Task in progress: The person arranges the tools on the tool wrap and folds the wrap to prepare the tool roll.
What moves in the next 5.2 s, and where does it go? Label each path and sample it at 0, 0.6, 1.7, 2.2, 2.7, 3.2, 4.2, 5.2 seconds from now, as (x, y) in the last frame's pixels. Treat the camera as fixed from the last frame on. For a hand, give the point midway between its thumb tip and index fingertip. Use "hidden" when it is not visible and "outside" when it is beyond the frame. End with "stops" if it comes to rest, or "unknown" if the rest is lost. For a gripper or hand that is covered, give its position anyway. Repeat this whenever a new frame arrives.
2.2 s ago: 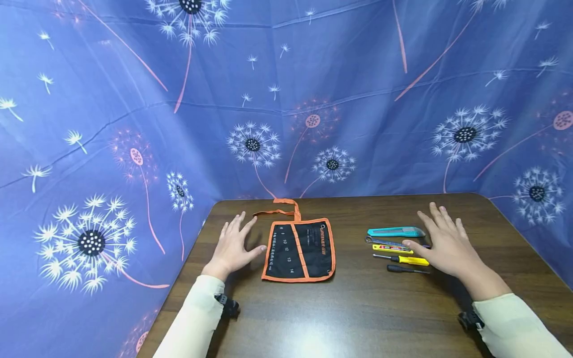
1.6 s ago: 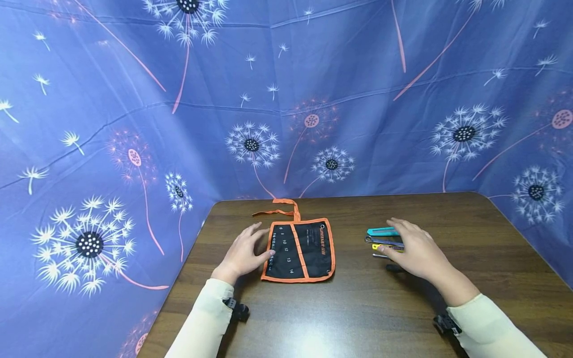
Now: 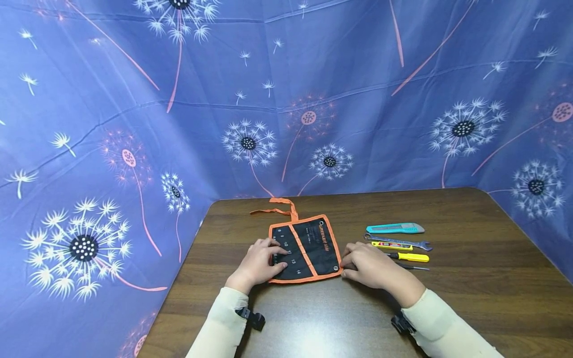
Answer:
black and orange tool wrap: (304, 250) (305, 249) (309, 247) (312, 248) (314, 248) (317, 249) stops
left hand: (292, 261) (291, 259) (293, 252) (294, 252) (295, 256) (299, 262) (302, 263) (304, 262)
right hand: (347, 275) (350, 266) (347, 269) (347, 267) (350, 267) stops

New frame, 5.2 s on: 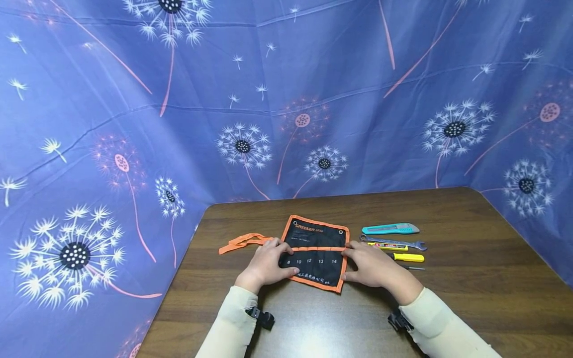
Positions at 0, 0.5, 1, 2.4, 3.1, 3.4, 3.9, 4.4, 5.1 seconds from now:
black and orange tool wrap: (315, 252) (315, 252) (315, 251) (315, 253) (310, 252) (309, 250) (308, 248) stops
left hand: (300, 265) (301, 265) (301, 264) (307, 267) (301, 263) (299, 261) (300, 259) (320, 268) (321, 272)
right hand: (348, 269) (353, 255) (366, 244) (403, 229) (410, 232) (412, 232) (415, 233) (414, 232) (399, 226)

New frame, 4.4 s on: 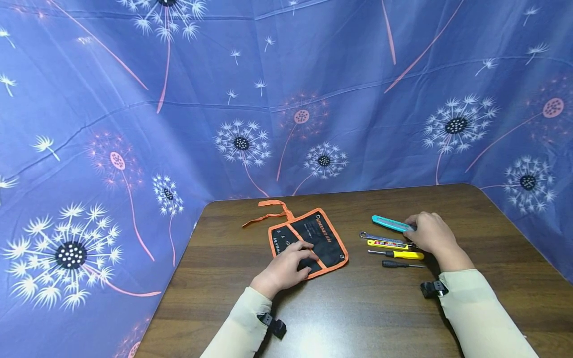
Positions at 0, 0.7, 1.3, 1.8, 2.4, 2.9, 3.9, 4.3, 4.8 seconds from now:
teal utility knife: (397, 225) (383, 219) (367, 226) (356, 236) (346, 250) (345, 258) (338, 268) (335, 271) (334, 272)
right hand: (414, 229) (399, 224) (382, 230) (370, 240) (361, 253) (359, 258) (350, 268) (345, 273) (342, 275)

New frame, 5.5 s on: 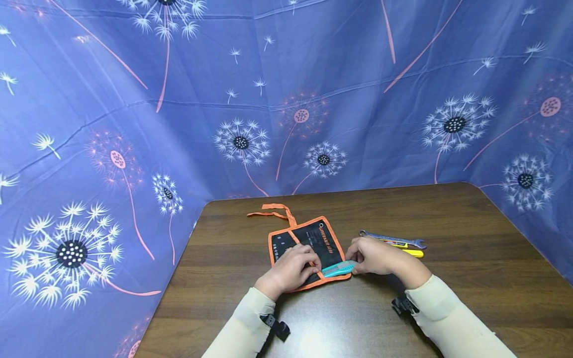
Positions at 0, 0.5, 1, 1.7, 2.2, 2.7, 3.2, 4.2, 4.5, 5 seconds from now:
right hand: (355, 271) (350, 271) (345, 274) (340, 278) (338, 280) (341, 271) (349, 258) (384, 231) (393, 230) (403, 233)

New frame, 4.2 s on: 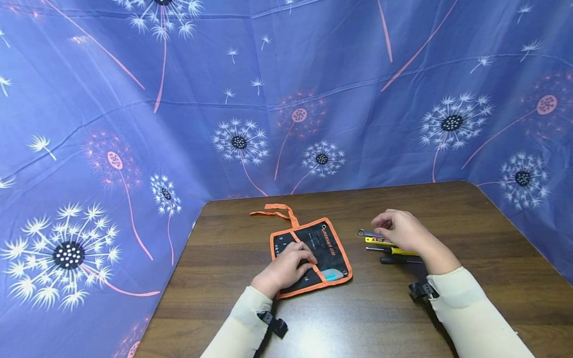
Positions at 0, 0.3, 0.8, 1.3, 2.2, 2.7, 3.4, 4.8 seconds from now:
silver combination wrench: (373, 235) (373, 235) (373, 235) (390, 236) (391, 236) (391, 235) (392, 227) (385, 218)
right hand: (382, 230) (392, 228) (402, 232) (412, 239) (413, 241) (415, 241) (412, 232) (402, 222)

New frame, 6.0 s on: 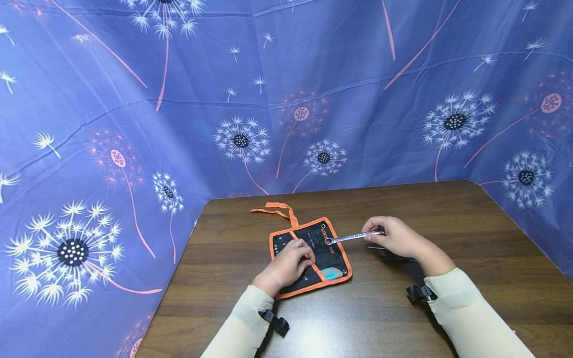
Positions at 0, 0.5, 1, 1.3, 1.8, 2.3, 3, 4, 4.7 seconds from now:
silver combination wrench: (355, 237) (349, 247) (346, 251) (345, 254) (341, 257) (337, 262) (334, 266) stops
right hand: (371, 238) (365, 246) (363, 251) (360, 254) (356, 258) (354, 263) (352, 269) (367, 266) (360, 261)

